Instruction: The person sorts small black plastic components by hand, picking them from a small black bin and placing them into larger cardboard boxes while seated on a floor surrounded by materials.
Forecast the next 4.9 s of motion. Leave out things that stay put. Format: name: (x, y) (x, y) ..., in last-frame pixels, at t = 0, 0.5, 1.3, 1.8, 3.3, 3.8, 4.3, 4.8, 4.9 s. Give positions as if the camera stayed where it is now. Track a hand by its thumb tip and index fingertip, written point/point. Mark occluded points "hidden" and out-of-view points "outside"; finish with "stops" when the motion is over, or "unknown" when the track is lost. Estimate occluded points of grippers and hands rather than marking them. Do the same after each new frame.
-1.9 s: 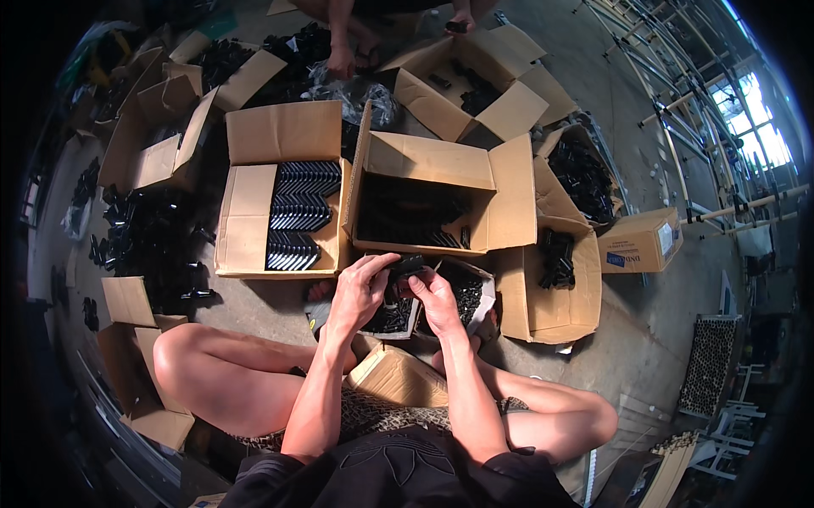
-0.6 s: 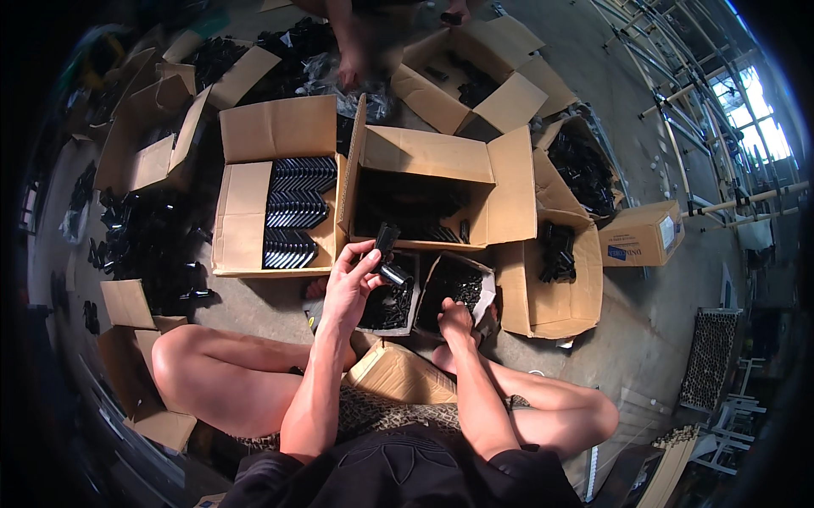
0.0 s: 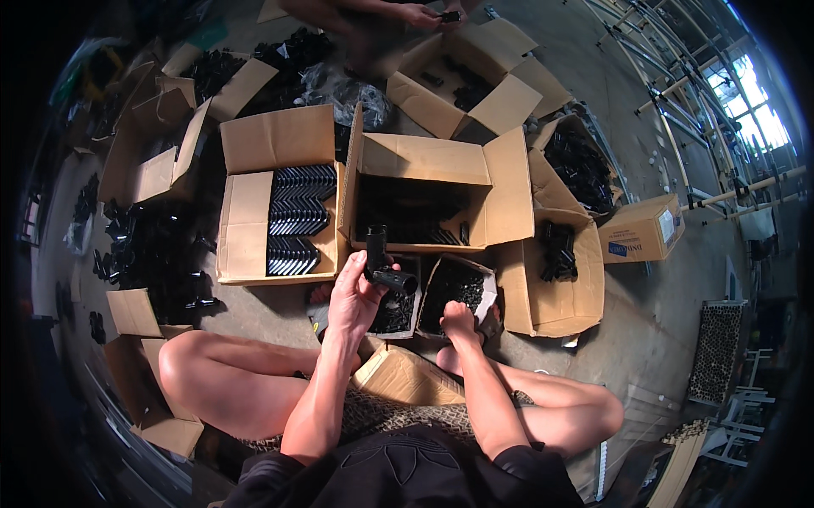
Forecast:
black L-shaped pipe joint: (379, 263) (401, 272) (419, 270) (416, 272) (411, 267) stops
left hand: (359, 255)/(372, 251) (379, 260)/(389, 260) (414, 287)/(406, 265) (405, 279)/(405, 266) (407, 280)/(398, 265) unknown
right hand: (443, 318)/(448, 316) (448, 304)/(448, 305) (433, 276)/(439, 273) (429, 268)/(432, 269) (418, 280)/(421, 273) (415, 278)/(416, 273) (419, 270)/(422, 276) (413, 276)/(414, 276) (416, 277)/(416, 277)

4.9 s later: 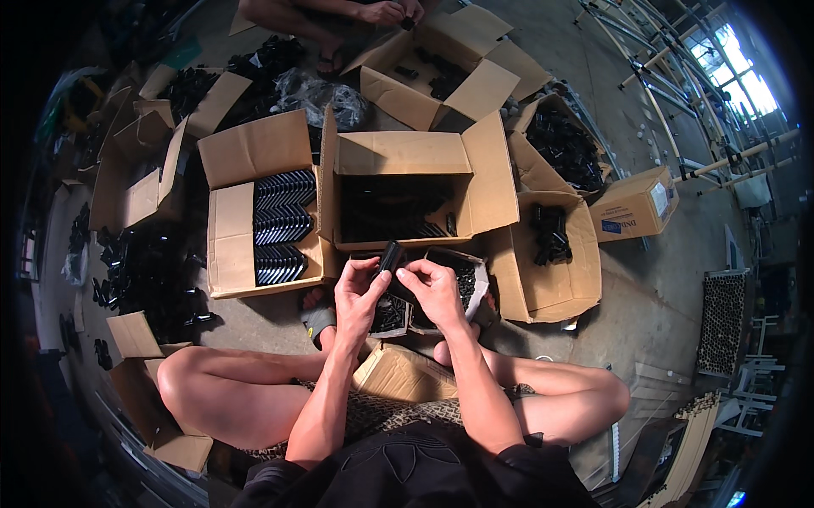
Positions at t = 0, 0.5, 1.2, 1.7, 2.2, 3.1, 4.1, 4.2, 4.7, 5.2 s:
black L-shaped pipe joint: (390, 263) (400, 272) (393, 263) (393, 262) (392, 261) (388, 258) (375, 267) (374, 264) (371, 258) (369, 256)
left hand: (387, 275)/(380, 262) (395, 281)/(387, 266) (387, 275)/(379, 260) (387, 275)/(379, 260) (386, 275)/(377, 260) (383, 273)/(375, 259) (376, 278)/(369, 265) (373, 275)/(367, 264) (370, 268)/(365, 256) (369, 267)/(364, 256)

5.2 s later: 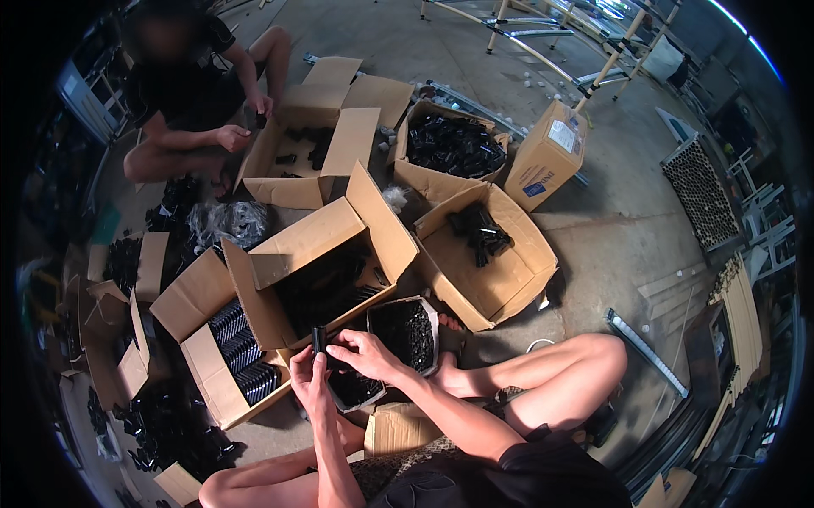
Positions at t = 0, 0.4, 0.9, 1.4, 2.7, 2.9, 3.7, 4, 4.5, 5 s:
black L-shaped pipe joint: (319, 344) (327, 345) (346, 344) (419, 310) (458, 271) stops
black pipe clamp joint: hidden hidden hidden hidden (438, 128) (433, 134) (412, 147) (397, 174) (389, 204) (389, 211)
left hand: (318, 356)/(311, 348) (323, 356)/(318, 349) (337, 355)/(332, 347) (351, 356)/(353, 350) (381, 354)/(382, 355) (382, 352)/(382, 354) (385, 351)/(383, 352) (378, 299)/(381, 299) (387, 222)/(381, 209) (386, 229)/(386, 221)
right hand: (330, 347)/(335, 349) (335, 357)/(337, 353) (352, 359)/(353, 356) (431, 323)/(434, 316) (434, 132)/(441, 131) (427, 134)/(435, 139) (414, 157)/(422, 163) (402, 188)/(409, 188) (395, 223)/(397, 220) (395, 230)/(398, 226)

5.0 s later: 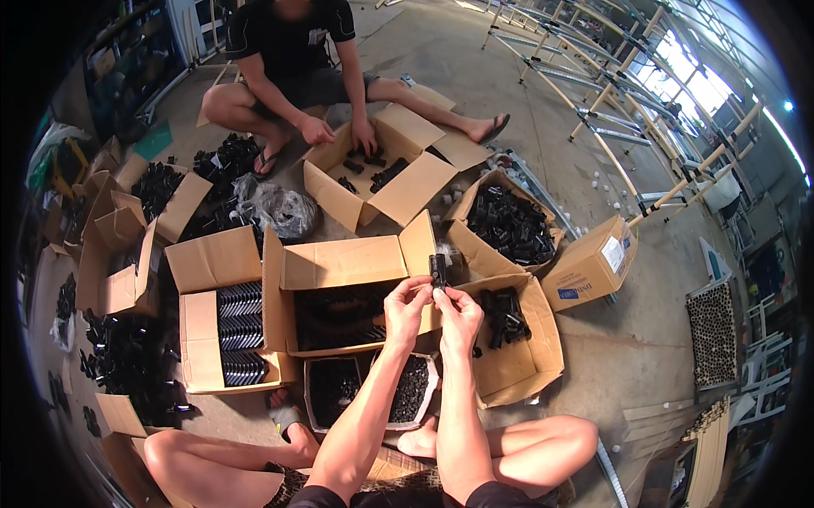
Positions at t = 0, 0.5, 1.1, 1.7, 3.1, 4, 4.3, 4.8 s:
black pipe clamp joint: (439, 272) (435, 273) (436, 270) (430, 274) (419, 248) (391, 302) (423, 267) (493, 266)
left hand: (429, 288)/(432, 280) (428, 283)/(426, 275) (437, 285)/(429, 280) (429, 287)/(422, 285) outside outside outside outside/(506, 503)
right hand: (438, 292)/(441, 289) (433, 296)/(435, 288) (432, 296)/(435, 288) (431, 297)/(432, 291) (421, 272)/(421, 267) (404, 299)/(405, 301) (434, 268)/(435, 272) (507, 269)/(505, 271)

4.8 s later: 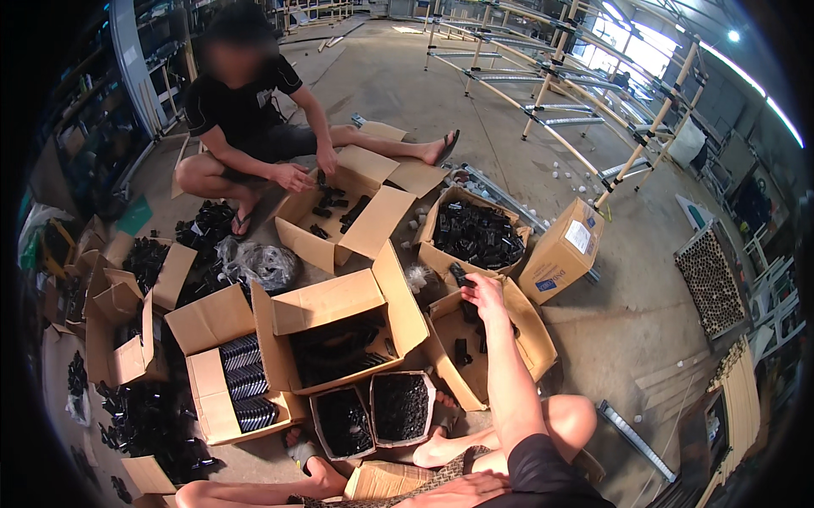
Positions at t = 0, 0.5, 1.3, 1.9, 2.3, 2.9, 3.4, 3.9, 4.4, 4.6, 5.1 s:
black pipe clamp joint: (460, 276) (489, 244) hidden hidden hidden hidden hidden hidden hidden hidden hidden
black pipe clamp joint: hidden hidden hidden hidden hidden (468, 250) (478, 244) (492, 231) hidden hidden hidden
left hand: (505, 503)/(519, 490) (400, 454)/(395, 445) (400, 452)/(396, 444) (400, 450)/(395, 441) (401, 451)/(397, 441) (400, 451)/(395, 443) (402, 451)/(397, 443) (402, 450)/(398, 441) (415, 461)/(412, 450) (410, 456)/(407, 447) (408, 457)/(402, 447)
right hand: (474, 276)/(473, 278) (485, 240)/(492, 238) (448, 234)/(452, 225) (455, 231)/(456, 229) (448, 210)/(446, 209) (465, 259)/(473, 245) (471, 245)/(480, 236) (480, 234)/(490, 225) (460, 353)/(465, 352) (456, 354)/(458, 352) (455, 354)/(458, 352)

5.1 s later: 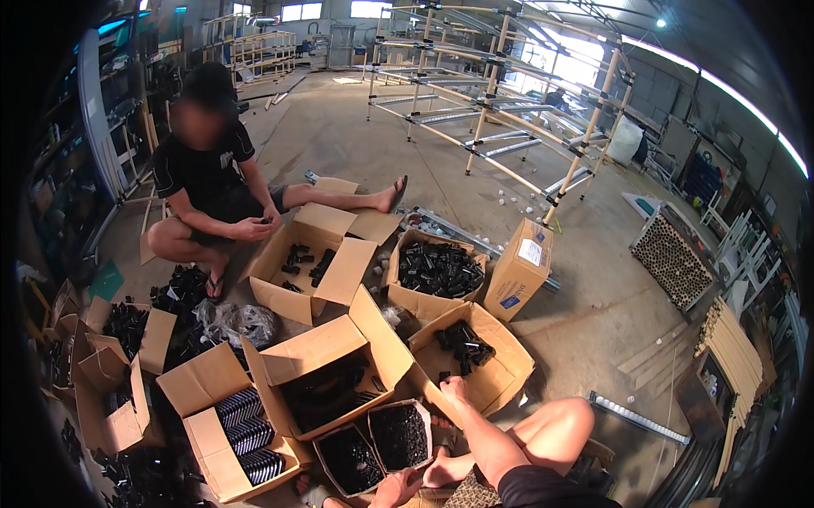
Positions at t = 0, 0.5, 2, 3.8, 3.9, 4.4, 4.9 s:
black L-shaped joint half: hidden hidden (264, 429) (338, 429) (333, 434) (313, 442) (339, 443)
black L-shaped joint half: hidden hidden (463, 350) (346, 427) (342, 436) (316, 441) (343, 443)
left hand: (420, 482)/(411, 475) (425, 485)/(416, 478) (271, 434)/(266, 429) (324, 437)/(348, 435) (322, 432)/(342, 433) (326, 442)/(328, 448) (345, 446)/(345, 446)
right hand: (441, 381)/(443, 380) (443, 378)/(446, 381) (471, 346)/(467, 344) (356, 422)/(352, 420) (352, 443)/(346, 439) (356, 455)/(355, 452) (353, 467)/(350, 463)

